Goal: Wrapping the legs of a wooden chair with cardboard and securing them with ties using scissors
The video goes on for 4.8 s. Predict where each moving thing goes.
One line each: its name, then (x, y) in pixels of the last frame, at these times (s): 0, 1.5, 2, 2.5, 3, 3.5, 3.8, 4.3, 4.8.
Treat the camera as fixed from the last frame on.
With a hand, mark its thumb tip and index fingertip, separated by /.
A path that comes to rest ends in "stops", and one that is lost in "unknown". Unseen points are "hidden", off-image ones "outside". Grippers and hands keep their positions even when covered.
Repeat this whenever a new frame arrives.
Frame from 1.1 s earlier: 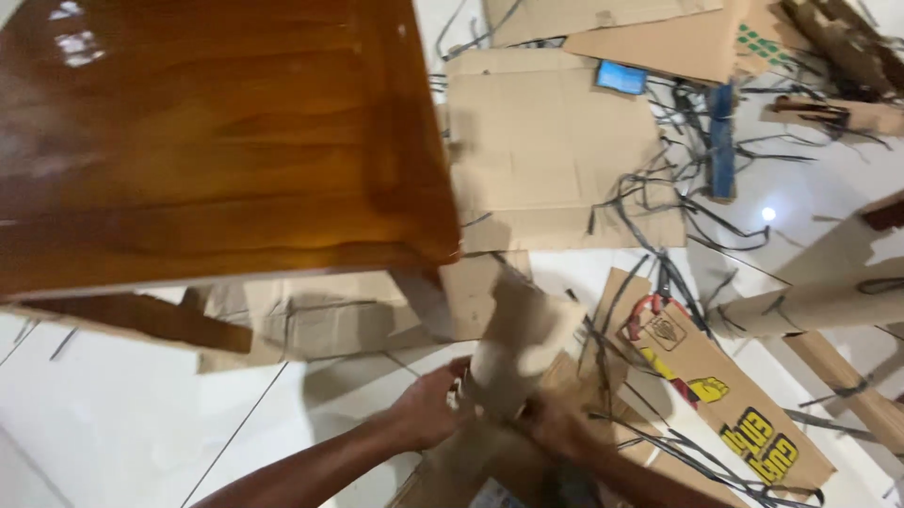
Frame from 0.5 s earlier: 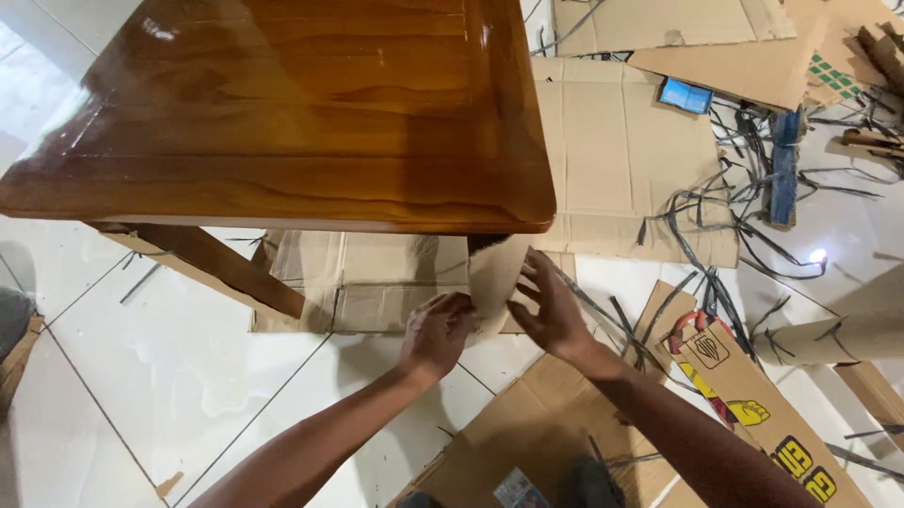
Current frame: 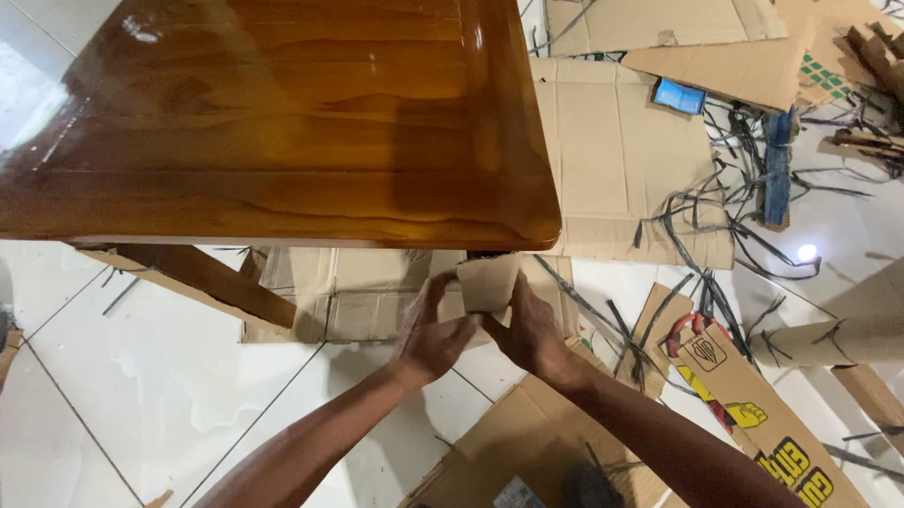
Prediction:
curved brown cardboard piece: (487, 285) (560, 300) (503, 306) (452, 317) (537, 317) (511, 314) (582, 284) (584, 345) (584, 345)
short black tie: hidden hidden hidden (688, 265) (612, 297) (565, 321) (573, 311) stops
long black tie: (674, 226) (674, 226) (674, 226) (674, 226) (674, 226) (674, 226) (674, 226) (661, 243) (614, 327)
left hand: (483, 313)/(459, 279) (489, 323)/(468, 284) (417, 357)/(407, 352) (373, 383)/(379, 358) (503, 317)/(468, 327) (428, 301)/(457, 299) (471, 368)/(459, 348) (487, 435)/(479, 417) (538, 375)/(543, 375)
right hand: (476, 318)/(506, 261) (558, 447)/(556, 448) (691, 290)/(712, 276) (662, 288)/(660, 292) (591, 300)/(589, 306) (546, 327)/(545, 333) (604, 307)/(605, 303) (587, 331)/(586, 310) (514, 481)/(494, 456)

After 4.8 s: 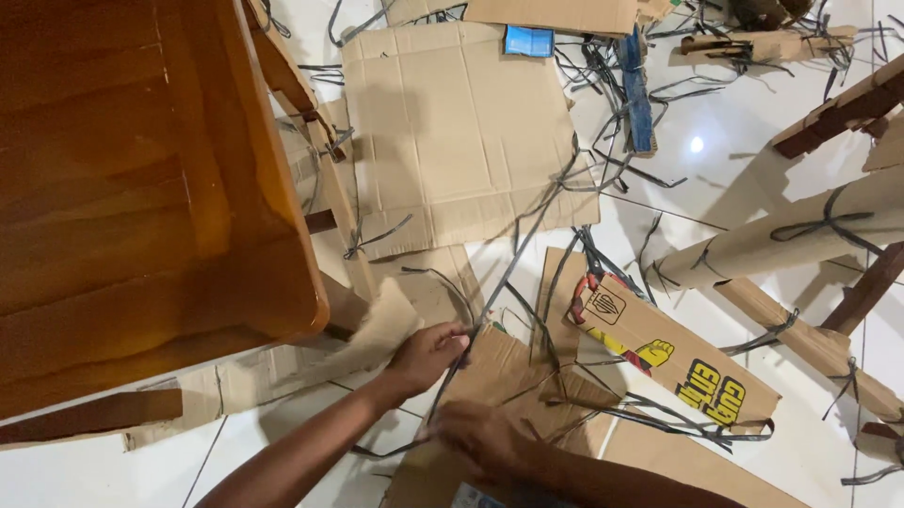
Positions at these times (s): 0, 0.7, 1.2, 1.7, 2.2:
long black tie: (501, 282) (541, 330) (559, 324) (553, 302) (494, 336)
left hand: (463, 344)/(472, 341) (441, 422)/(439, 430) (442, 375)/(445, 354) (462, 373)/(463, 361) (461, 357)/(468, 369)
right hand: (454, 453)/(431, 435) (485, 453)/(492, 454) (523, 316)/(527, 312) (515, 353)/(522, 347) (468, 423)/(465, 424)

